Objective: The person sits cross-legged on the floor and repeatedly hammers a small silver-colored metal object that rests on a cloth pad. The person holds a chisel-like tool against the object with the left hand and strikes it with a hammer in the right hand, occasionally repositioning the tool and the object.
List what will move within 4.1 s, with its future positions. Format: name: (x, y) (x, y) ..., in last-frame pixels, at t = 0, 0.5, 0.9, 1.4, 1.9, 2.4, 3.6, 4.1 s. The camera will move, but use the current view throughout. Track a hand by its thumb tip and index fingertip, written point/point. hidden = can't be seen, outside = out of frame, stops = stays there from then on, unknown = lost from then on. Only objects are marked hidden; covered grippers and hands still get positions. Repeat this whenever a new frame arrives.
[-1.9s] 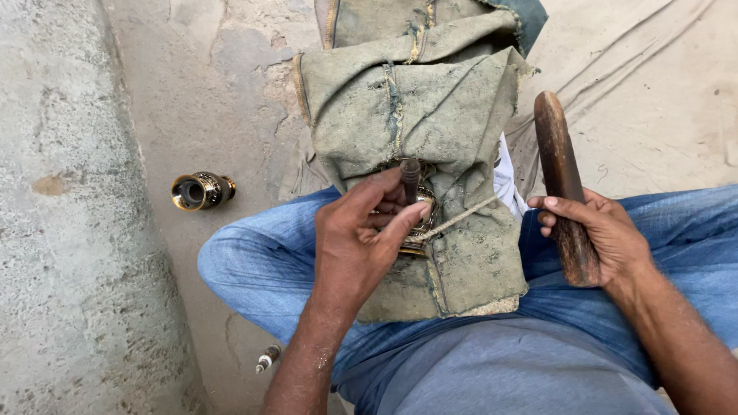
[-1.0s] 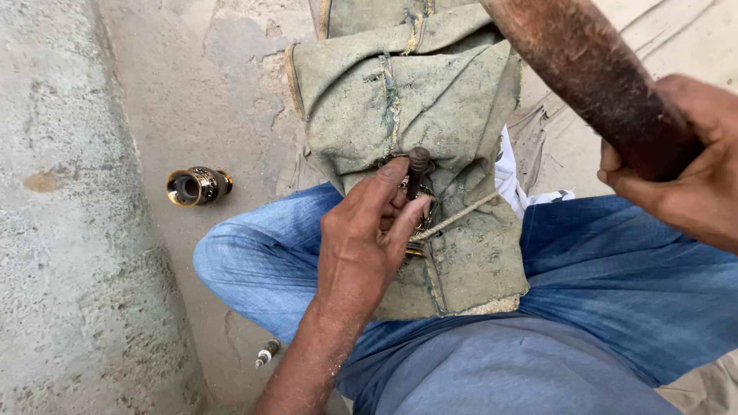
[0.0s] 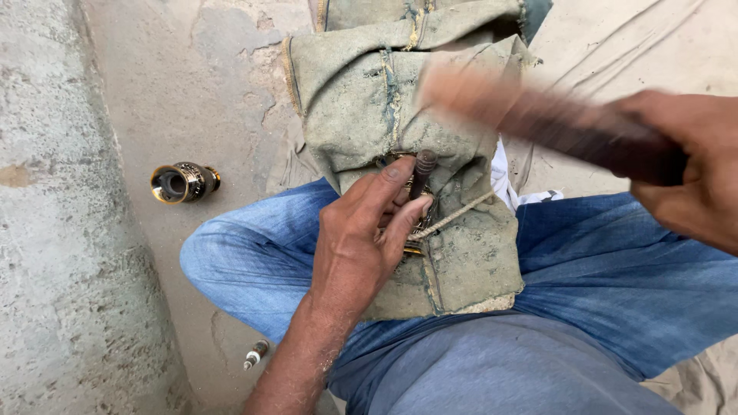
dark metal chisel: (420, 180) (423, 176) (427, 176) (430, 174) (437, 175) (437, 174) (440, 175) (449, 180)
wooden mallet stick: (565, 127) (563, 122) (556, 130) (605, 74) (577, 140) (637, 67) (615, 92) (681, 79)
left hand: (429, 205)/(412, 157) (433, 203)/(415, 159) (436, 204)/(420, 158) (438, 204)/(426, 157) (440, 205)/(430, 155) (442, 206)/(433, 154) (442, 205)/(434, 154) (450, 211)/(447, 158)
right hand: (628, 166)/(606, 125) (637, 171)/(615, 128) (637, 168)/(614, 130) (632, 158)/(619, 122) (635, 165)/(618, 122) (627, 164)/(617, 123) (643, 168)/(636, 112) (649, 175)/(650, 147)

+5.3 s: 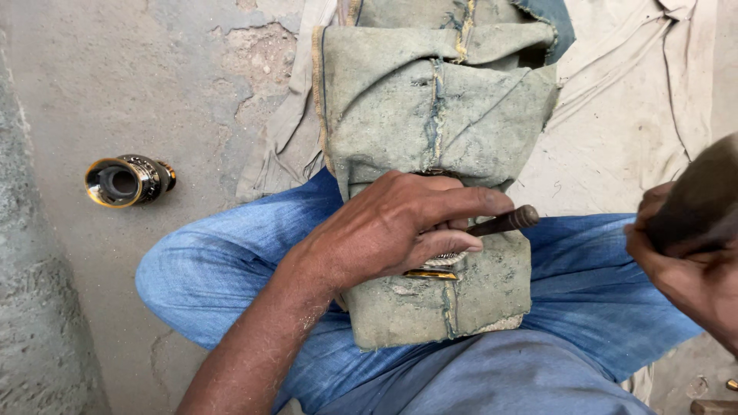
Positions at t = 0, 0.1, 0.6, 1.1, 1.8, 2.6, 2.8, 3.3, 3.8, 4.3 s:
dark metal chisel: (492, 226) (492, 228) (366, 125) (441, 166) (441, 172) (446, 177) (446, 176) (451, 174) stops
wooden mallet stick: (703, 198) (623, 215) (592, 203) (612, 165) (580, 151) (553, 158) (540, 171) (562, 142) (547, 179) (574, 165)
left hand: (479, 250)/(508, 203) (477, 254)/(506, 209) (396, 162)/(380, 118) (441, 200)/(439, 147) (435, 208)/(443, 159) (437, 210)/(449, 167) stops
right hand: (634, 233)/(644, 219) (639, 235)/(651, 219) (553, 237)/(560, 219) (556, 243)/(579, 197) (553, 228)/(562, 165) (556, 226)/(557, 160) (557, 228)/(557, 159) (558, 222)/(557, 158) (561, 224)/(559, 166) (573, 219)/(576, 164)

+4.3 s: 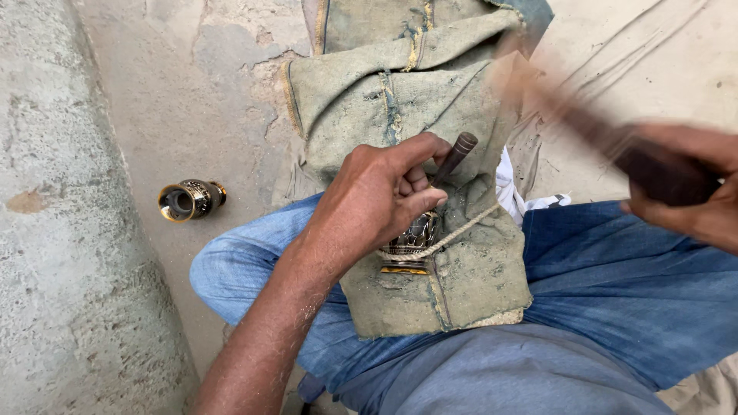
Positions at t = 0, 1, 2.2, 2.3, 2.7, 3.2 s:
wooden mallet stick: (611, 138) (657, 97) (638, 92) (592, 146) (582, 138) (635, 94)
left hand: (442, 202)/(447, 163) (446, 200)/(452, 153) (450, 197)/(454, 144) stops
right hand: (617, 199)/(613, 137) (622, 200)/(627, 155) (621, 196)/(628, 150) (614, 194)/(615, 137) (615, 201)/(612, 120) (628, 195)/(626, 123)

